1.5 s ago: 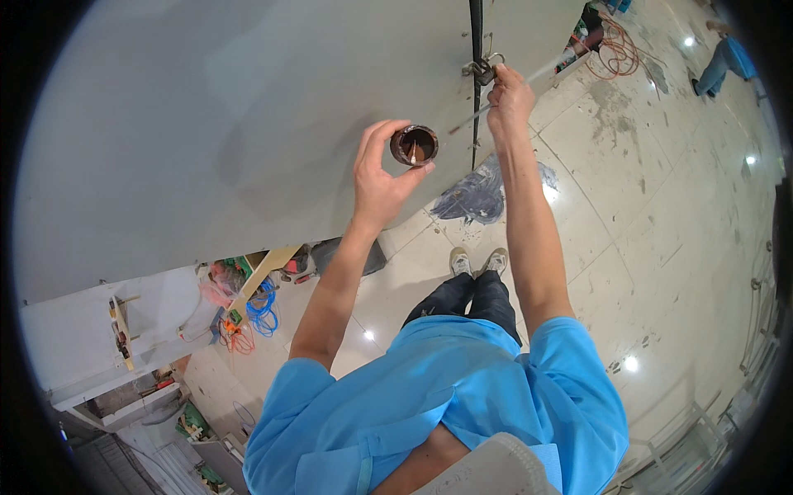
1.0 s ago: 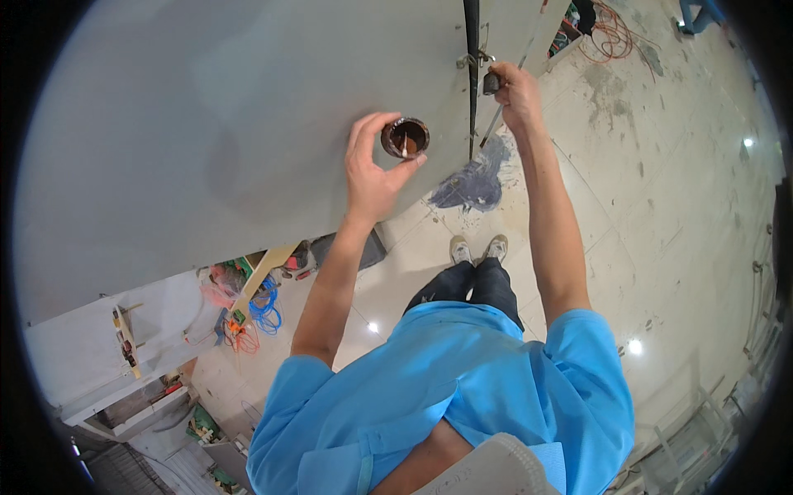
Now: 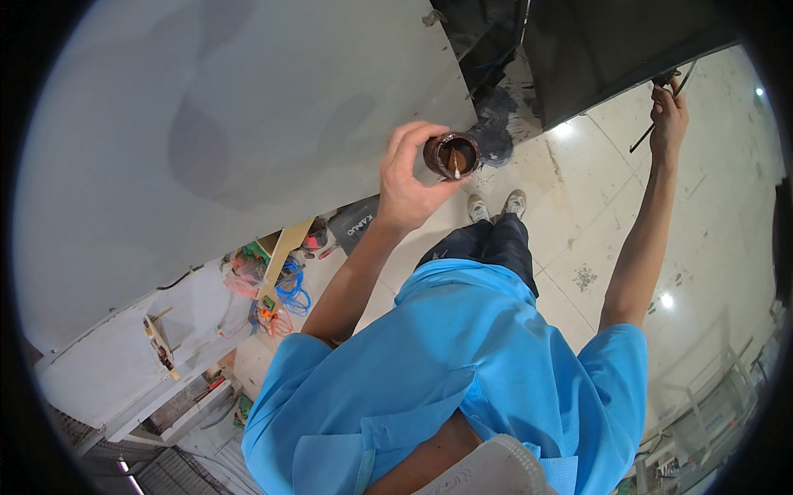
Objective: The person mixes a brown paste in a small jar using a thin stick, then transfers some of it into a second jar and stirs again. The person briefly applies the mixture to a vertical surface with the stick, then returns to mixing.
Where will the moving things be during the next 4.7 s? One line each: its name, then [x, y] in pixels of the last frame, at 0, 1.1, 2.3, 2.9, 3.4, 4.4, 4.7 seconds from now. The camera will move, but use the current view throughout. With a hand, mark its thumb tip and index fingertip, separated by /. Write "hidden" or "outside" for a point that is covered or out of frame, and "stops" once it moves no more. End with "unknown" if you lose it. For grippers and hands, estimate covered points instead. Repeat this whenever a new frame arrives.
small brown paste jar: [451, 155] [506, 148] [619, 171] [630, 174] [632, 174] [624, 170] [624, 166]
long thin orange-tipped stick: [667, 105] [476, 172] [614, 138] [621, 150] [626, 148] [618, 147] [625, 138]
grey metal cabinet door: [607, 49] [590, 34] stops
dark metal padlock: [663, 79] [713, 97] hidden hidden hidden hidden hidden
short stirring swab: [456, 165] [511, 160] hidden hidden hidden hidden hidden
left hand: [463, 177]/[443, 129] [511, 175]/[508, 126] [612, 193]/[625, 156] [623, 196]/[638, 163] [627, 197]/[639, 161] [621, 194]/[631, 154] [630, 195]/[631, 152]
right hand: [659, 88]/[661, 69] [548, 190]/[548, 163] [650, 187]/[647, 174] [657, 193]/[654, 184] [658, 195]/[655, 187] [652, 190]/[650, 181] [655, 187]/[652, 178]

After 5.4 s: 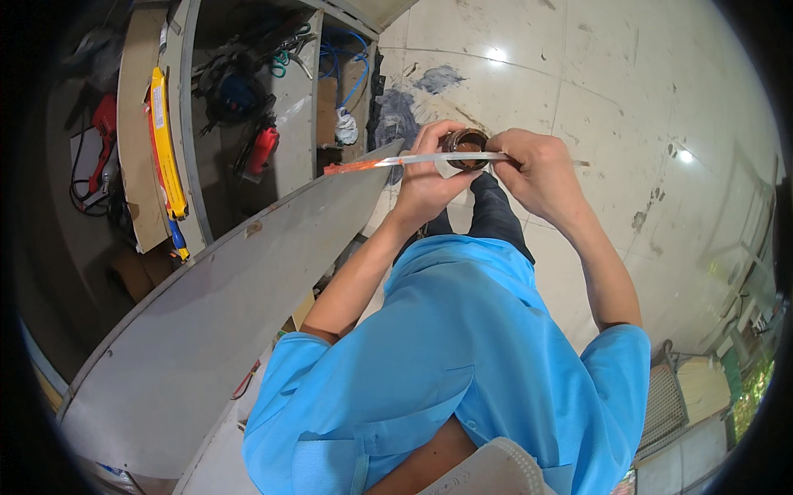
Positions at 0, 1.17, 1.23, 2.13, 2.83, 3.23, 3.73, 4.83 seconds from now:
small brown paste jar: [465, 150] [453, 158] [453, 157] [446, 147] [447, 153] [447, 159] [449, 167] [411, 193]
long thin orange-tipped stick: [421, 158] [410, 152] [409, 160] [431, 115] [419, 170] [423, 189] [423, 186] [449, 176]
short stirring swab: hidden hidden hidden [475, 144] hidden hidden hidden [431, 191]
left hand: [472, 171]/[461, 126] [470, 174]/[445, 141] [469, 175]/[445, 141] [455, 156]/[428, 128] [458, 160]/[425, 136] [457, 170]/[426, 142] [461, 172]/[425, 151] [434, 196]/[389, 189]
right hand: [499, 158]/[490, 151] [490, 165]/[477, 155] [491, 160]/[480, 150] [500, 141]/[497, 135] [504, 171]/[496, 159] [506, 182]/[500, 171] [506, 183]/[494, 174] [447, 191]/[450, 188]

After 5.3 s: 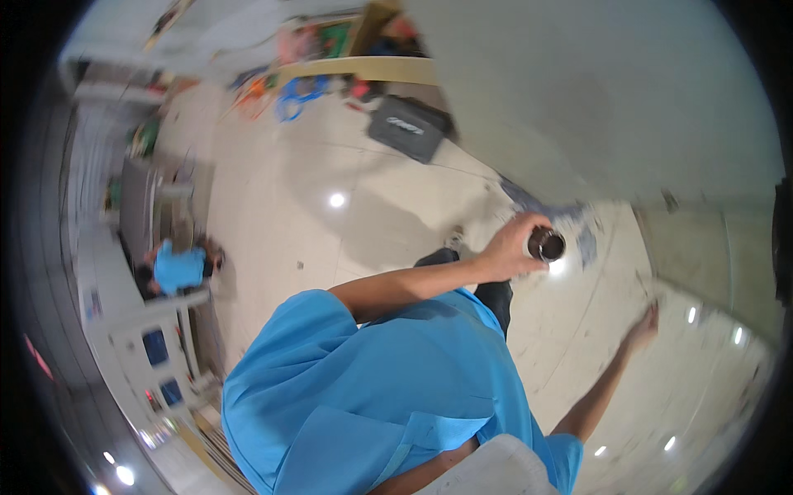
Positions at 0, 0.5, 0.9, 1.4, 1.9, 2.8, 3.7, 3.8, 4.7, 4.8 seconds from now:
small brown paste jar: [545, 244] [336, 127] [261, 91] [198, 94] [176, 94] [180, 46] stops
long thin orange-tipped stick: [568, 261] [513, 205] [478, 174] [396, 99] [340, 112] [299, 72] [285, 113] [287, 109] [292, 95] [292, 94]
left hand: [543, 267]/[548, 226] [351, 140]/[325, 113] [275, 97]/[251, 83] [206, 95]/[189, 93] [184, 92]/[171, 91] [184, 49]/[175, 43] stops
right hand: [650, 308]/[653, 302] [570, 284]/[567, 286] [478, 183]/[485, 197] [395, 106]/[406, 116] [334, 119]/[345, 131] [293, 76]/[301, 85] [277, 116]/[279, 128] [278, 113]/[280, 126] [286, 96]/[289, 108] [286, 94]/[290, 106]

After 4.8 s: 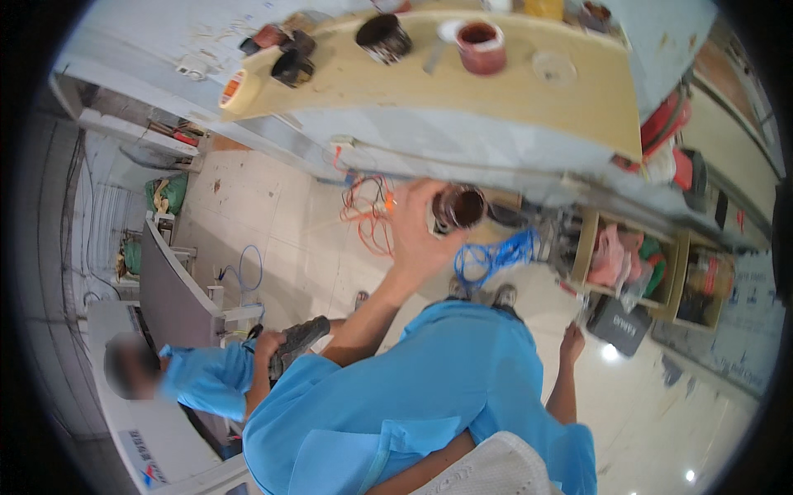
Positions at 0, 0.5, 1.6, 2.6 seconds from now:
small brown paste jar: [457, 207] [463, 200] [407, 177] [335, 118]
long thin orange-tipped stick: [580, 321] [584, 310] hidden outside
left hand: [467, 221]/[444, 185] [478, 221]/[450, 179] [405, 199]/[409, 151] [344, 145]/[325, 96]
right hand: [573, 320]/[566, 331] [579, 317]/[573, 327] [564, 320]/[560, 319] [384, 13]/outside

